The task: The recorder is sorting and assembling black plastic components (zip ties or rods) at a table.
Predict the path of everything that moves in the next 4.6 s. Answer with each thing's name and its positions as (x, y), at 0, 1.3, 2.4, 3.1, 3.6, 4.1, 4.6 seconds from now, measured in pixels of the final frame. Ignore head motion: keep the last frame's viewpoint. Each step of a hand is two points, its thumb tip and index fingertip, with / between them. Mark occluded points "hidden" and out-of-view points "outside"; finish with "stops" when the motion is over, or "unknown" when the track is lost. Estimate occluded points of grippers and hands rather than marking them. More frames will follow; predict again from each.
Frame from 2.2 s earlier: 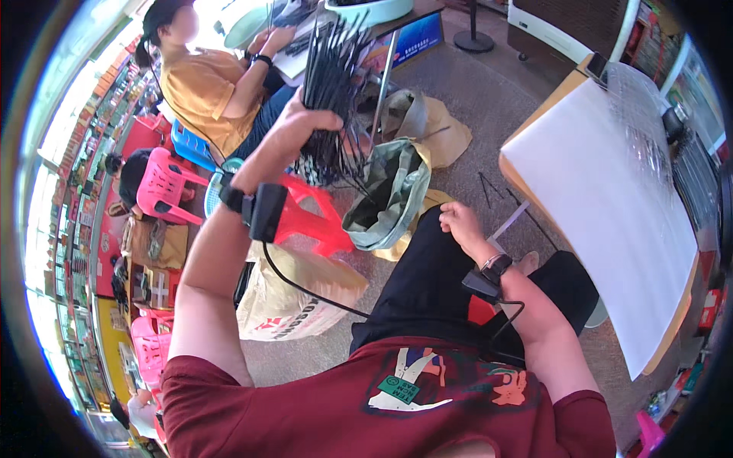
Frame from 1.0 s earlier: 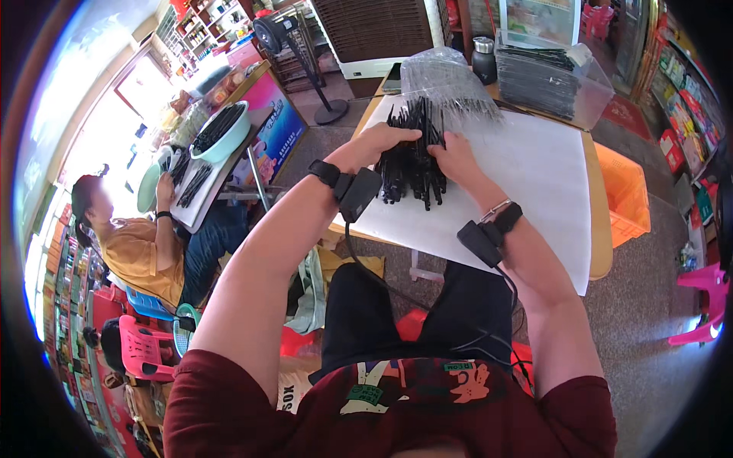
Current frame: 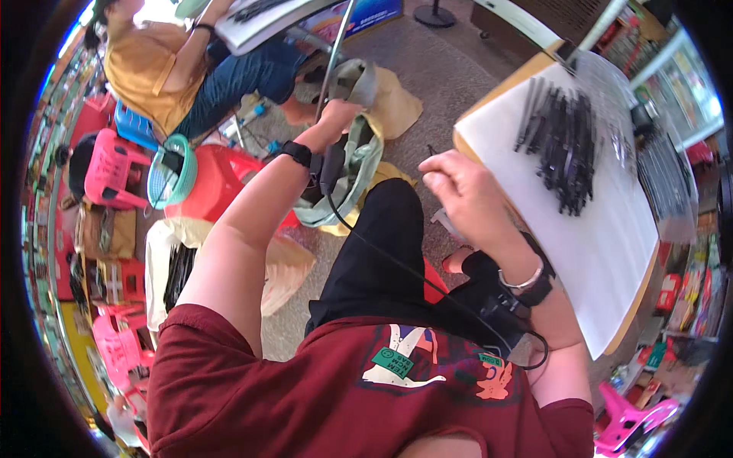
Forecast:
yellow woven sack with green lining: (349, 174) (351, 170) hidden (355, 167) (333, 165) (311, 158) (340, 166)
right hand: (433, 176)/(430, 169) (392, 169)/(401, 151) unknown

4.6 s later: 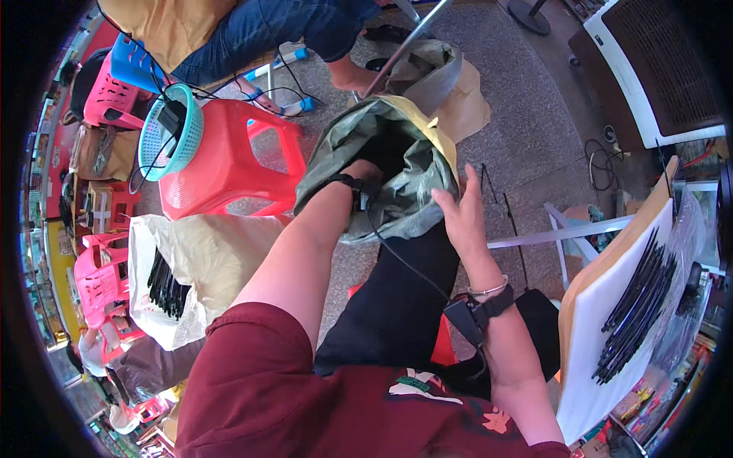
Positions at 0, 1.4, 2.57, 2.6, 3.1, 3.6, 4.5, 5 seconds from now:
large bundle of black plastic ribs: (637, 307) (637, 307) (637, 307) (637, 307) (635, 306) (636, 308) (638, 325) (637, 329)
small bundle of black plastic ribs: hidden (264, 138) (649, 283) (646, 280) hidden hidden hidden hidden
yellow woven sack with green lining: (381, 169) (360, 163) stops
left hand: (377, 178)/(375, 178) (280, 138)/(267, 131) (649, 294)/(649, 269) (646, 289)/(648, 260) (663, 250)/(644, 227) (658, 278)/(636, 263) (651, 276)/(647, 249) (652, 281)/(646, 255)
right hand: (438, 191)/(464, 168) (398, 300)/(393, 292) (646, 302)/(645, 291) (644, 301)/(642, 291) (651, 304)/(642, 292) (640, 301)/(643, 279) (643, 329)/(631, 332) (639, 330)/(624, 334)

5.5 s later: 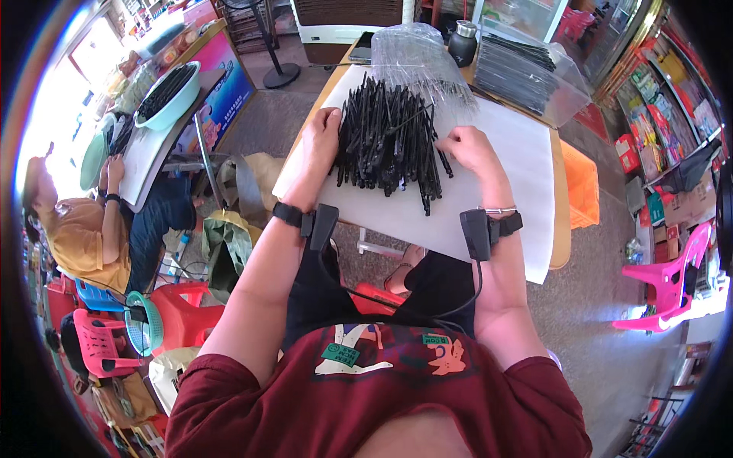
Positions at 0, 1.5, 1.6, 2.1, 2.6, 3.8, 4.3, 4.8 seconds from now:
hinged black plastic rib: hidden (465, 152) (462, 153) (444, 151) (475, 148) (484, 143) (486, 152) (486, 152)
thin silver wire: hidden hidden hidden hidden (521, 149) (503, 138) (493, 155) (492, 155)
left hand: (338, 110)/(337, 110) (467, 180)/(464, 165) (463, 183)/(462, 168) (445, 181)/(444, 166) (470, 186)/(472, 167) (471, 176)/(474, 157) stops
right hand: (443, 138)/(451, 143) (484, 132)/(486, 135) (473, 128)/(477, 129) (494, 182)/(493, 184) (531, 180)/(524, 174) (508, 136)/(499, 129) (502, 139)/(493, 135) (498, 142)/(489, 138)

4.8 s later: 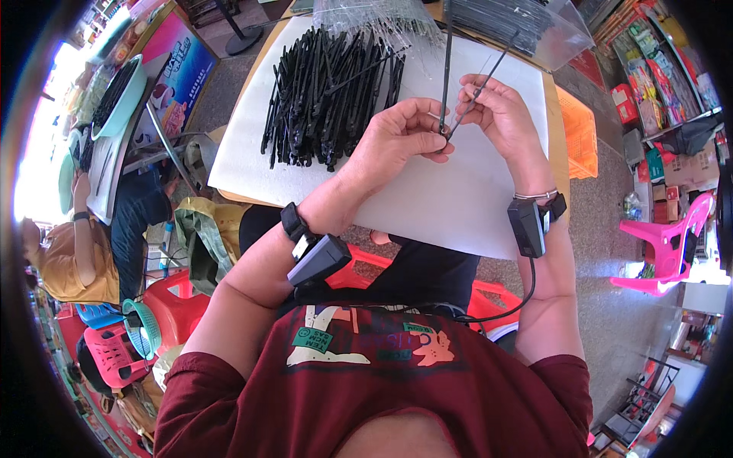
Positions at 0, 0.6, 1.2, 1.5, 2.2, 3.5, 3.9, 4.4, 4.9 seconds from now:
hinged black plastic rib: (456, 101) (467, 113) (443, 108) (439, 114) (434, 119) (478, 132) stops
hinged black plastic rib: hidden hidden hidden hidden hidden hidden (379, 97) (397, 137) (385, 140)
left hand: (439, 138)/(444, 113) (445, 146)/(450, 128) (433, 124)/(424, 124) (438, 133)/(437, 128) (436, 126)/(439, 118) (429, 151)/(436, 135) (380, 129)/(410, 131) (393, 169)/(413, 155) (374, 182)/(392, 163)
right hand: (473, 86)/(463, 81) (466, 91)/(458, 90) (480, 100)/(469, 86) (465, 104)/(460, 105) (453, 100)/(447, 106) (372, 76)/(363, 62) (431, 128)/(417, 112) (463, 102)/(465, 98) (454, 84)/(456, 82)

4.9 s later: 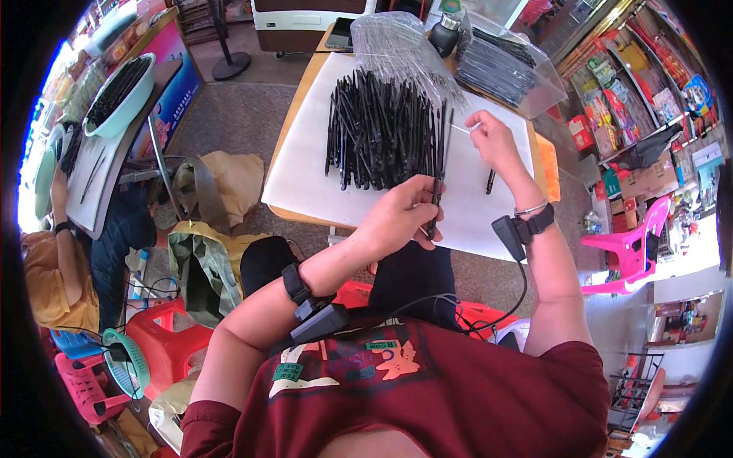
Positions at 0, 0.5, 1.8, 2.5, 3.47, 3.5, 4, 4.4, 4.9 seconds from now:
hinged black plastic rib: (440, 174) (444, 152) (440, 146) (441, 155) (467, 139) stops
thin silver wire: (465, 128) (464, 101) (510, 100) (474, 100) (499, 101) (500, 100) (479, 119) (474, 120) (473, 132)
left hand: (434, 205)/(441, 192) (448, 181)/(447, 167) (435, 163)/(428, 148) (426, 176)/(425, 168) (460, 163)/(459, 152) (460, 161)/(460, 149) (460, 160)/(459, 144) stops
right hand: (472, 133)/(472, 131) (479, 95)/(468, 94) (494, 106)/(484, 106) (476, 112)/(467, 114) (493, 106)/(486, 103) (492, 108)/(485, 104) (476, 115)/(468, 114) (474, 117)/(465, 117) (472, 120)/(461, 120)

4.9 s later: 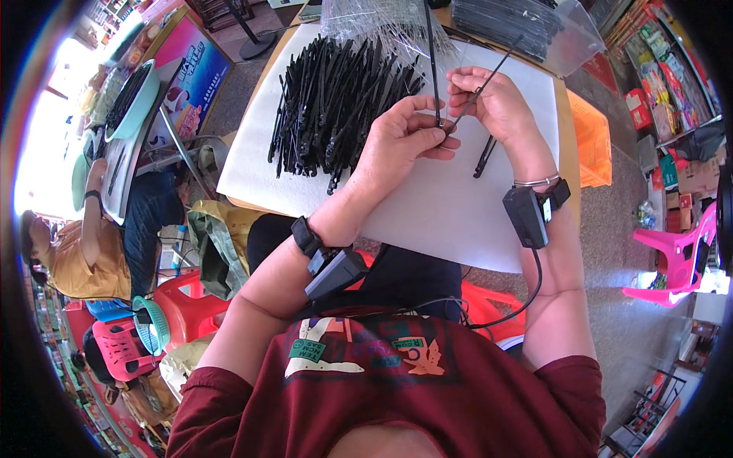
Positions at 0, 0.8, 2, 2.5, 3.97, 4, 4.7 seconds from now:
hinged black plastic rib: (449, 101) (449, 122) (434, 120) (430, 118) (514, 128) stops
thin silver wire: (463, 92) (446, 73) (469, 71) (452, 62) hidden hidden hidden
hinged black plastic rib: hidden hidden hidden hidden (393, 138) (393, 147) (419, 121)
left hand: (437, 131)/(441, 106) (439, 125)/(438, 118) (439, 122)/(439, 118) (434, 123)/(436, 106) (387, 172)/(384, 154) (389, 172)/(386, 156) (408, 140)/(406, 128)
right hand: (457, 75)/(447, 77) (459, 78)/(449, 71) (461, 91)/(450, 89) (448, 89)/(438, 90) (432, 109)/(432, 107) (427, 114)/(425, 114) (451, 88)/(459, 87)

